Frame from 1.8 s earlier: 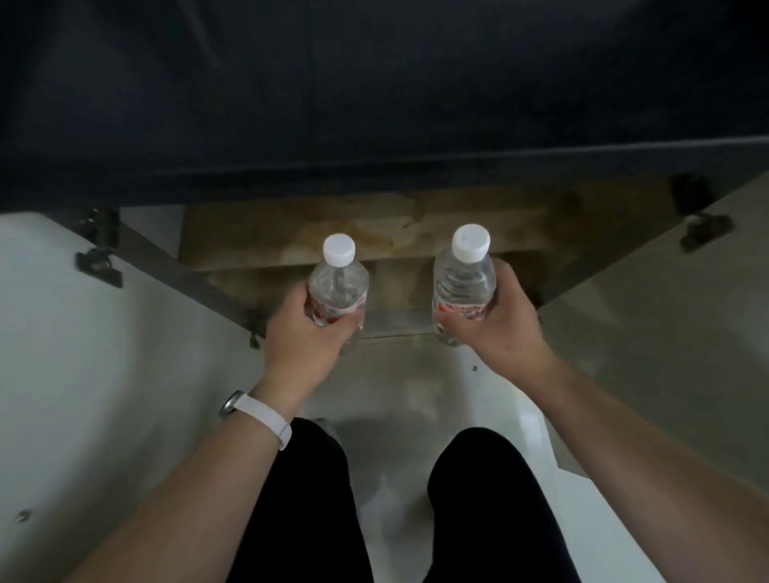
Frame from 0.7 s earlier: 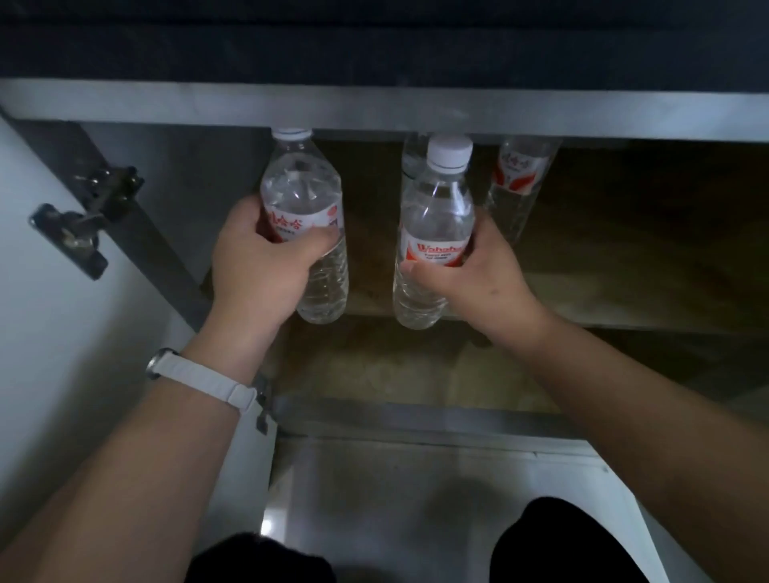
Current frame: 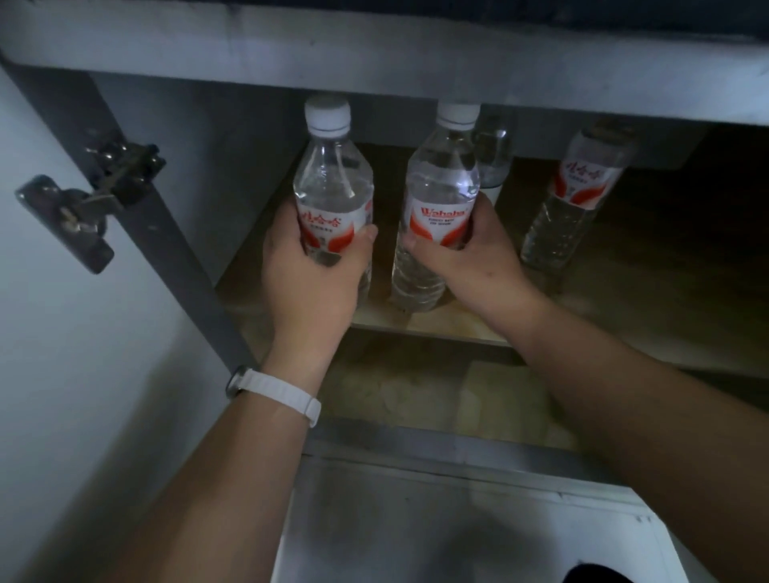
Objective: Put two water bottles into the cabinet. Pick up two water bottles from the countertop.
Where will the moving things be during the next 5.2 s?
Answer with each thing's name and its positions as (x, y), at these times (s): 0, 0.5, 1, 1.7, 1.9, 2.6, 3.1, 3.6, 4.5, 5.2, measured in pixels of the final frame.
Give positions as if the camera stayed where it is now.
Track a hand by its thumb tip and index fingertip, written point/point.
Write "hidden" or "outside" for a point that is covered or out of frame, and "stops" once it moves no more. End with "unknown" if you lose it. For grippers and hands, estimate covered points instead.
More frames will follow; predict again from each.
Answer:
clear water bottle with red and white label: (333, 207) (337, 204) (289, 166) (290, 169) (322, 195) (322, 195) (322, 195) hidden hidden hidden
clear water bottle with red and white label: (437, 212) (418, 202) (387, 164) (383, 167) (385, 173) (385, 173) hidden hidden hidden hidden
left hand: (370, 227)/(320, 196) (366, 266)/(329, 240) (322, 210)/(289, 191) (326, 225)/(296, 195) (334, 260)/(300, 215) (523, 387)/(511, 339) outside unknown
right hand: (403, 242)/(436, 193) (385, 272)/(421, 223) (363, 220)/(395, 191) (355, 225)/(386, 194) (373, 246)/(390, 210) (586, 384)/(577, 347) outside unknown

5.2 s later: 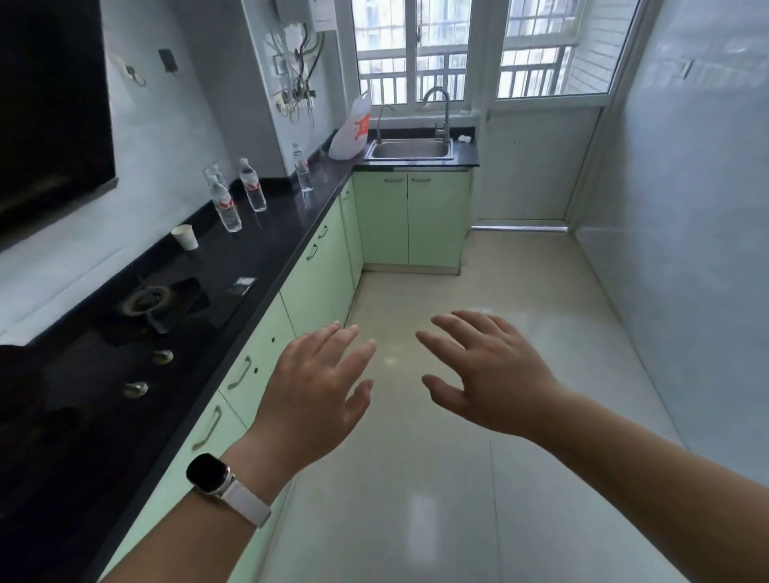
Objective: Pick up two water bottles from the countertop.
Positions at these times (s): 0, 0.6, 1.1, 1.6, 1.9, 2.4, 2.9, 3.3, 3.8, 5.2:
left hand: (362, 379)/(362, 347) (398, 268)/(397, 251) (372, 203)/(373, 193) (374, 174)/(372, 169) (369, 161)/(364, 157) (320, 158)/(313, 155) (278, 159)/(272, 157) (263, 165)/(254, 166) (253, 174)/(243, 179) (234, 196)/(216, 198)
right hand: (431, 377)/(430, 337) (444, 269)/(445, 249) (404, 200)/(409, 188) (391, 172)/(393, 163) (393, 151)/(391, 146) (344, 146)/(338, 142) (299, 145)/(295, 143) (278, 152)/(272, 152) (264, 159)/(256, 160) (253, 179)/(250, 174)

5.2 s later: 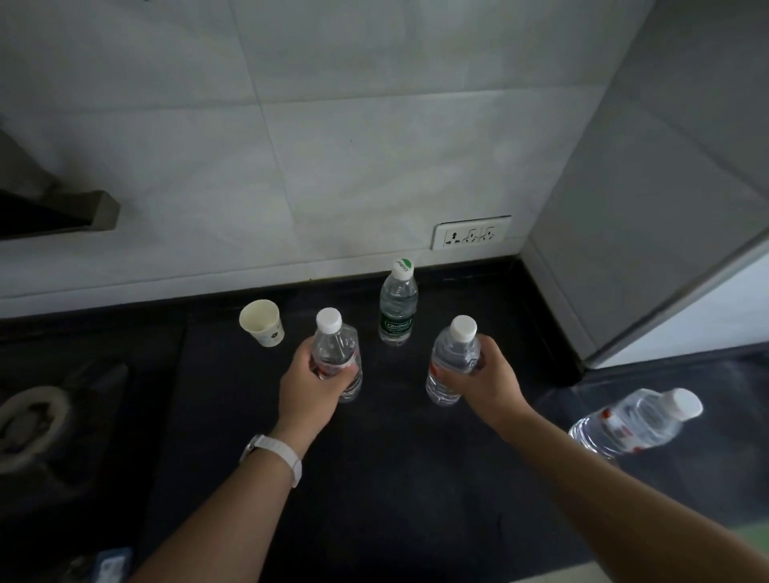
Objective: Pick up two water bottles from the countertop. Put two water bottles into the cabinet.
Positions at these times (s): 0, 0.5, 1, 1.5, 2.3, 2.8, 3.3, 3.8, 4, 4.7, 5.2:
clear water bottle with red and white label: (338, 356) (333, 412) outside outside hidden hidden hidden hidden hidden hidden hidden
clear water bottle with red and white label: (452, 361) (452, 385) (419, 488) outside hidden hidden hidden hidden hidden hidden hidden
left hand: (355, 369)/(327, 337) (360, 427)/(320, 394) outside outside unknown
right hand: (434, 374)/(459, 345) (442, 411)/(457, 366) (426, 540)/(412, 463) outside unknown

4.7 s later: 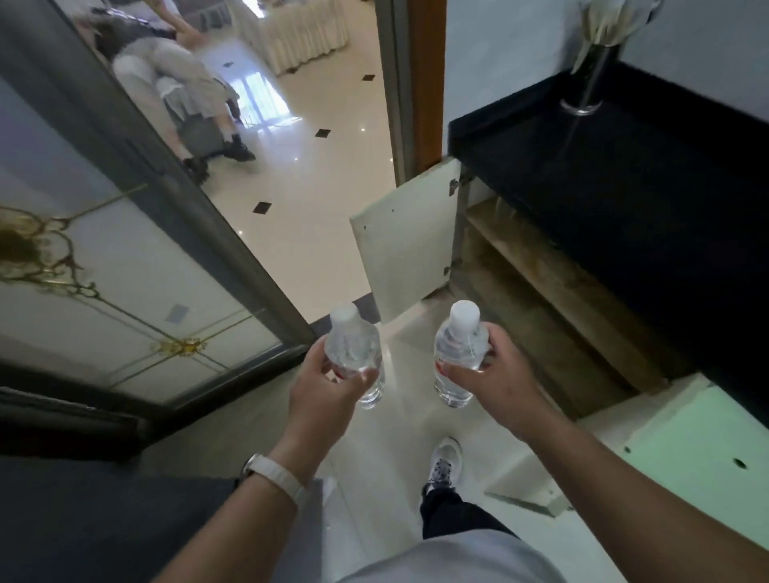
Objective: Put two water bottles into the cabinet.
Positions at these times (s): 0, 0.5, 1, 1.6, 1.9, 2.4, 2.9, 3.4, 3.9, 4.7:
clear water bottle with red and white label: (356, 355) (417, 234) (443, 196) (471, 214) (487, 242) (508, 273) (518, 257) (520, 229) stops
clear water bottle with red and white label: (459, 355) (497, 255) (497, 222) (507, 226) (517, 260) (524, 295) (534, 282) (547, 253) stops
left hand: (378, 371)/(353, 336) (427, 261)/(417, 234) (445, 221)/(448, 198) (466, 237)/(475, 215) (486, 262)/(489, 246) (507, 289)/(513, 272) (520, 268)/(525, 252) (532, 233)/(533, 215) (534, 227)/(533, 209) (524, 267)/(535, 257)
right hand: (439, 366)/(459, 336) (479, 277)/(499, 251) (482, 236)/(515, 229) (491, 237)/(524, 238) (502, 271)/(527, 268) (513, 301)/(535, 297) (529, 286)/(550, 280) (545, 246)/(569, 241) (550, 242)/(576, 237) (546, 279)/(564, 273)

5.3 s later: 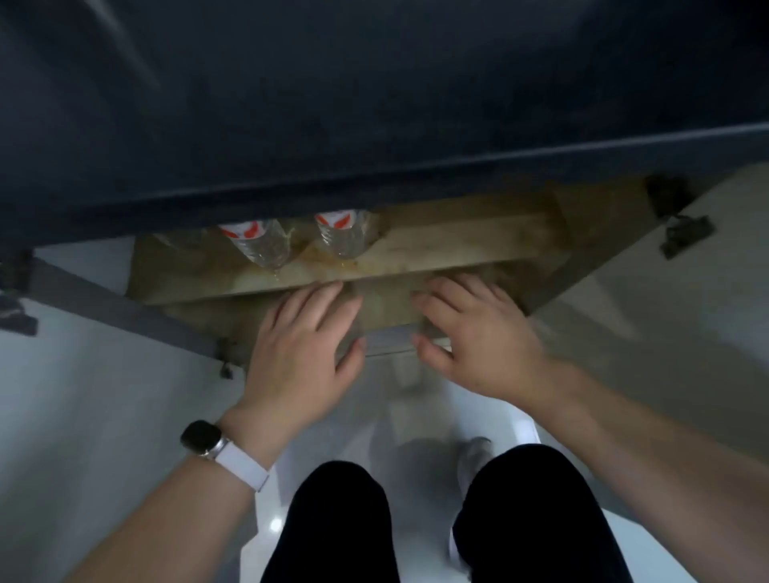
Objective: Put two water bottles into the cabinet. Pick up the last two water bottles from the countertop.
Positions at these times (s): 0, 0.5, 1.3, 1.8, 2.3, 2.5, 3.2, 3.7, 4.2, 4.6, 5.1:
left hand: (354, 338)/(348, 302) (368, 433)/(366, 285) unknown
right hand: (421, 339)/(424, 303) (626, 435)/(580, 288) unknown

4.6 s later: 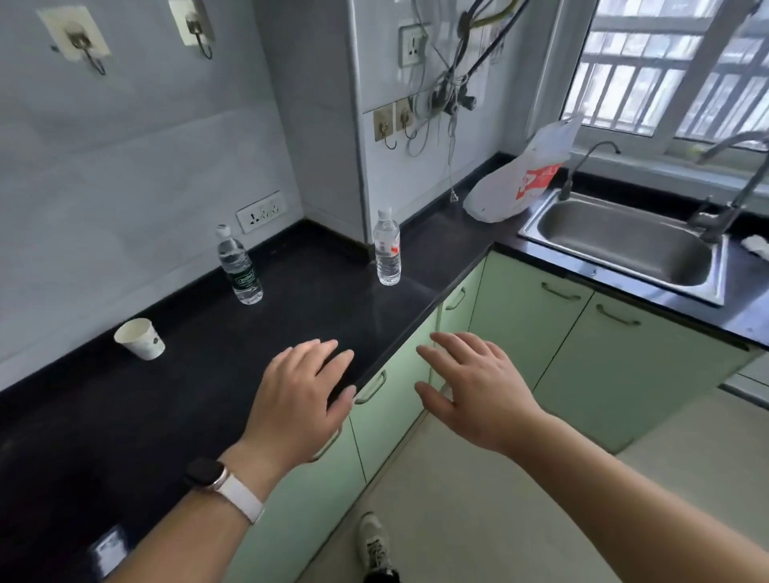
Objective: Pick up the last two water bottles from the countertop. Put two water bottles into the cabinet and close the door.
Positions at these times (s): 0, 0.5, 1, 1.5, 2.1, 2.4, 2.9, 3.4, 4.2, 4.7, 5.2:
water bottle with dark green label and green-marked cap: (239, 266) (239, 266) (239, 266) (238, 266) (238, 268) (260, 270) (259, 272) (261, 289) (226, 548) outside hidden
clear water bottle with red and white label: (387, 248) (387, 248) (387, 248) (388, 247) (383, 248) (380, 251) (351, 246) (326, 249) (262, 393) outside hidden
left hand: (347, 387)/(342, 358) (309, 297)/(307, 286) (274, 271)/(258, 265) (254, 262)/(222, 264) (256, 256)/(228, 254) (275, 258)/(252, 254) (275, 261)/(248, 256) (279, 272)/(250, 271) (258, 502)/(193, 563) unknown
right hand: (421, 386)/(425, 355) (365, 286)/(378, 270) (372, 257)/(390, 238) (382, 248)/(387, 229) (376, 249)/(381, 233) (372, 256)/(375, 234) (343, 248)/(345, 229) (328, 251)/(317, 230) (280, 407)/(241, 377) outside unknown

